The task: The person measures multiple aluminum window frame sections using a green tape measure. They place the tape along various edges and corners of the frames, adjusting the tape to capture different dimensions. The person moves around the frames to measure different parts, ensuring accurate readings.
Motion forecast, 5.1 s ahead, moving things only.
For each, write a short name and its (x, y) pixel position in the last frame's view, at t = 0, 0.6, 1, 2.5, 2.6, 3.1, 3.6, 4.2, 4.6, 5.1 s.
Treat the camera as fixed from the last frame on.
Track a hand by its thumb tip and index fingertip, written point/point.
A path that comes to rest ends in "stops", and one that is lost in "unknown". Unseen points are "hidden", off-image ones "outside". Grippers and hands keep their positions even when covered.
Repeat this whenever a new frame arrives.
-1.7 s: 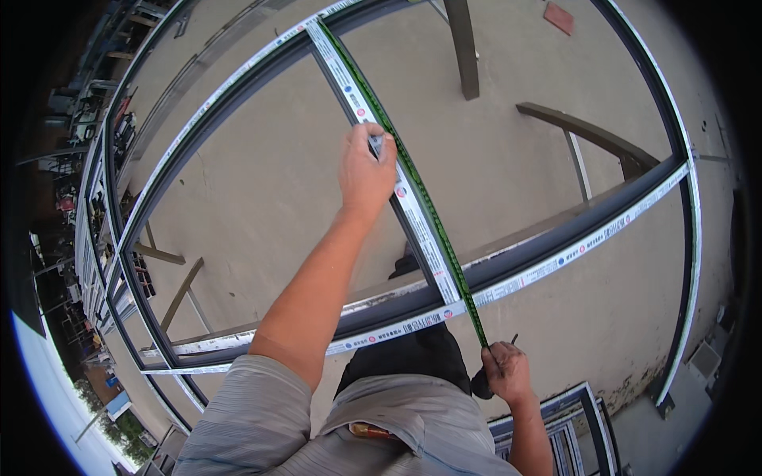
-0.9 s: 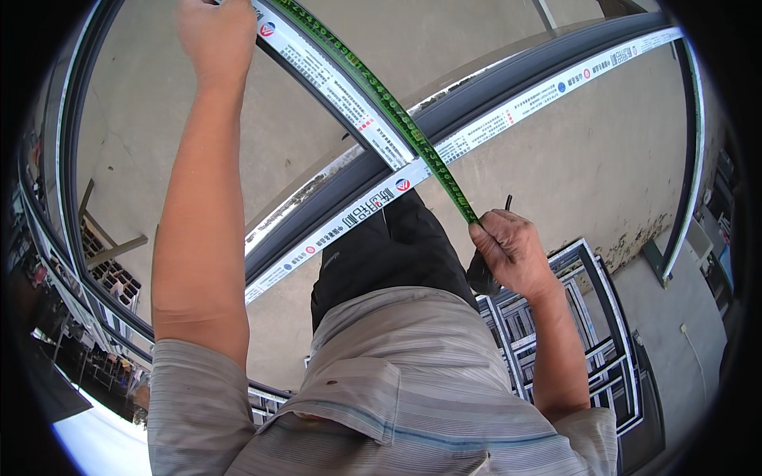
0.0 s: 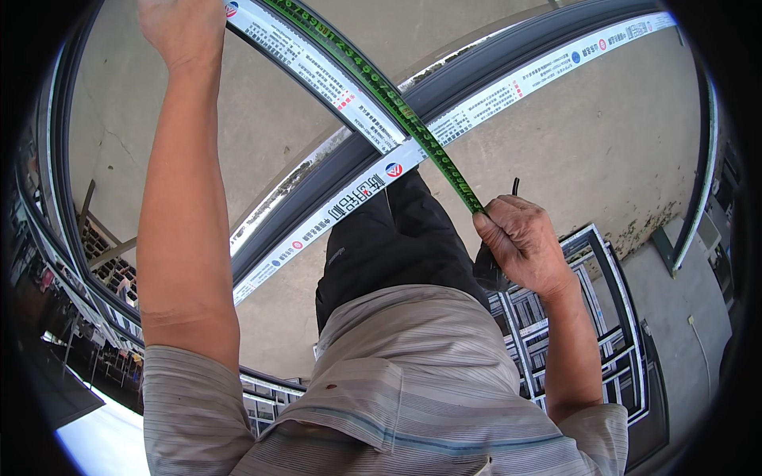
green tape measure with black case: (489, 267) (489, 269) (493, 272) (672, 163) (679, 167) (695, 155) (716, 143) hidden hidden hidden
right hand: (478, 219)/(501, 232) (477, 219)/(500, 232) (477, 218)/(497, 229) (668, 121)/(668, 132) (674, 126)/(674, 135) (688, 118)/(689, 126) (694, 113)/(697, 121) unknown

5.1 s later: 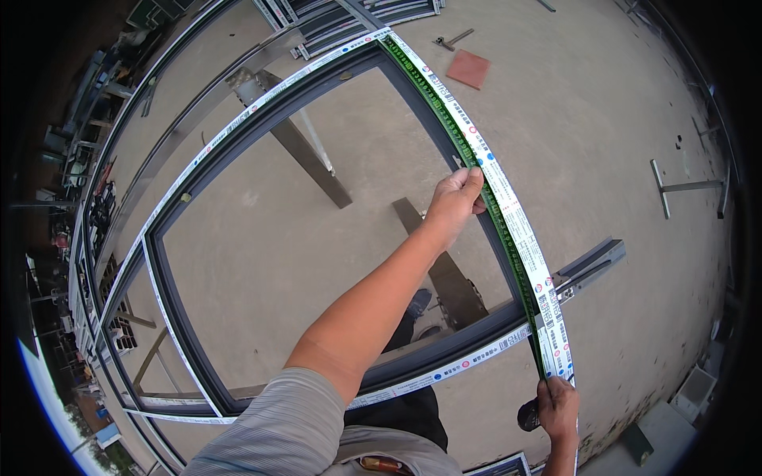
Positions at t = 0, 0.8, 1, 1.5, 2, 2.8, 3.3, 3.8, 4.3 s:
green tape measure with black case: (529, 415) (530, 410) (531, 409) (530, 407) (530, 406) (541, 401) stops
left hand: (481, 169)/(490, 182) (471, 161)/(487, 175) (468, 163)/(484, 174) (470, 161)/(486, 173) (468, 162)/(483, 174) (460, 145)/(465, 151) (450, 137)/(452, 139) (448, 135)/(450, 136) (460, 142)/(462, 151)
right hand: (543, 385)/(551, 395) (543, 379)/(551, 391) (543, 378)/(550, 390) (543, 377)/(551, 389) (543, 380)/(550, 389) (544, 373)/(549, 382) (548, 369)/(555, 377) stops

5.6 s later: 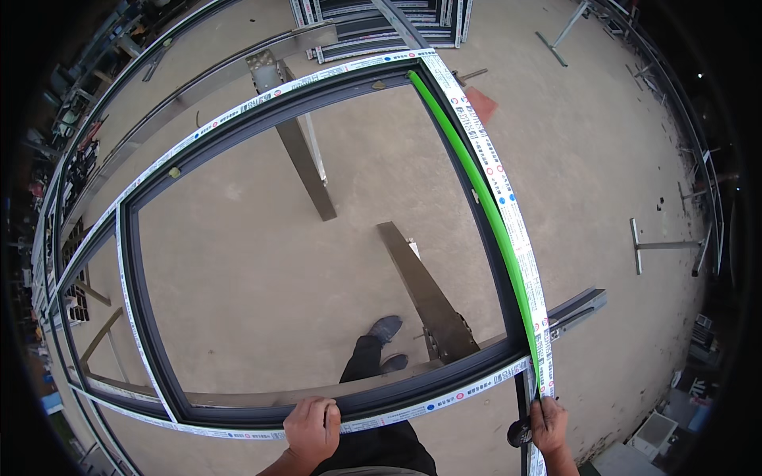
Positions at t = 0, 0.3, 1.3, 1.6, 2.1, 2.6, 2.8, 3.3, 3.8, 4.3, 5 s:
green tape measure with black case: (519, 433) (520, 436) (533, 276) (531, 271) (484, 448) outside (392, 470) (247, 440) (181, 422) (140, 413) (121, 411)
left hand: (335, 409)/(332, 405) (337, 413)/(333, 408) (356, 402)/(343, 398) (361, 390)/(346, 387) (362, 388)/(347, 379) (307, 459)/(298, 445) (283, 466)/(280, 458) (265, 472)/(270, 470) (228, 468)/(236, 466) (175, 463)/(184, 460) (142, 450)/(148, 448)
right hand: (536, 403)/(542, 413) (537, 407)/(544, 416) (536, 387)/(537, 380) (540, 375)/(538, 375) (490, 431)/(486, 435) (426, 457)/(421, 463) (394, 448)/(390, 453) (235, 419)/(233, 424) (163, 395)/(168, 405) (124, 391)/(131, 401) (109, 393)/(114, 401)

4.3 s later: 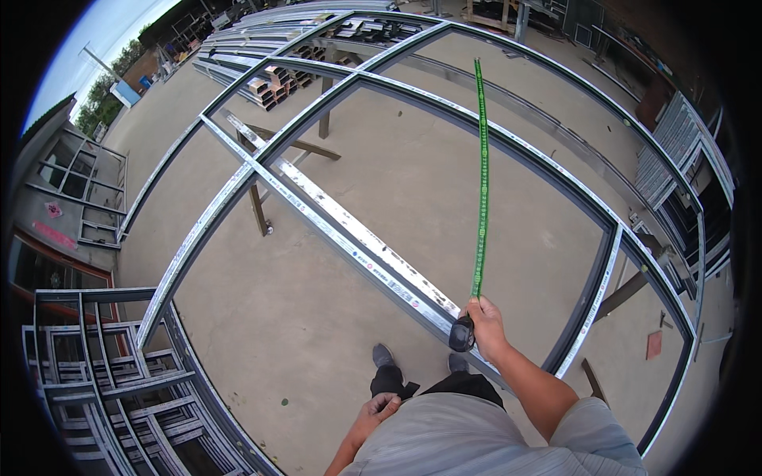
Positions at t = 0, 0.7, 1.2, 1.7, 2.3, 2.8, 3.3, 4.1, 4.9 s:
green tape measure with black case: (461, 334) (366, 273) (353, 226) (317, 209) (298, 164) (296, 156) (287, 155) (283, 162) (284, 163)
left hand: (398, 399)/(400, 400) (307, 322)/(306, 320) (273, 222)/(272, 224) (290, 148)/(284, 140) (292, 151)/(290, 146) (292, 154)/(290, 149) (287, 155)/(285, 150) (280, 148)/(278, 146) (281, 151)/(280, 146)
right hand: (470, 298)/(463, 312) (375, 241)/(368, 255) (364, 202)/(359, 214) (334, 193)/(328, 204) (315, 155)/(310, 164) (313, 150)/(307, 158) (294, 152)/(296, 157) (287, 159)/(290, 164) (287, 161)/(291, 165)

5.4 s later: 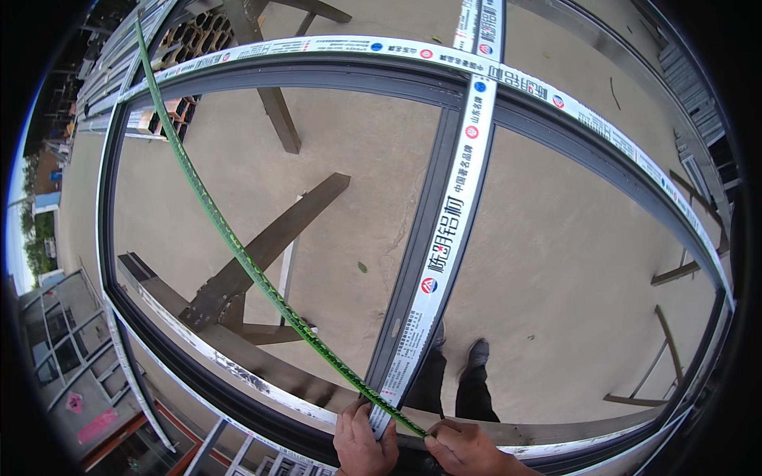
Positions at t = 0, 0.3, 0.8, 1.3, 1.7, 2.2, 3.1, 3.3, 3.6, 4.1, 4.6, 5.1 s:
green tape measure with black case: (432, 458) (425, 449) (418, 454) (415, 456) (434, 452) (458, 460) outside outside outside outside outside outside
left hand: (390, 423)/(366, 403) (397, 425)/(373, 401) (402, 428)/(378, 402) (401, 428)/(378, 401) (406, 421)/(384, 397) (409, 407)/(386, 387) (385, 389)/(356, 363) (401, 425)/(369, 392) outside/(534, 460) outside outside outside
right hand: (426, 443)/(435, 442) (422, 440)/(431, 442) (419, 439)/(427, 440) (416, 440)/(425, 444) (429, 441)/(439, 444) (450, 449)/(451, 459) outside outside outside outside outside outside

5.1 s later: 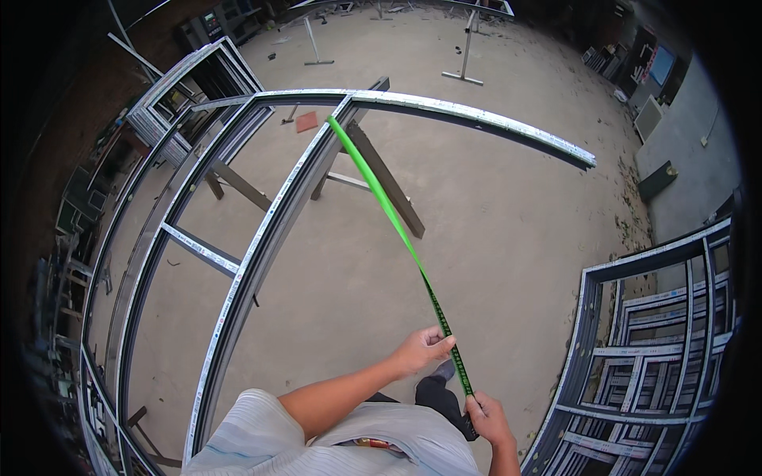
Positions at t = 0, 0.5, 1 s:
green tape measure with black case: (469, 426) (564, 356) (616, 279)
left hand: (454, 339)/(452, 347) (549, 273)/(541, 287) (600, 217)/(592, 230)
right hand: (467, 402)/(469, 411) (556, 336)/(555, 347) (608, 269)/(606, 280)

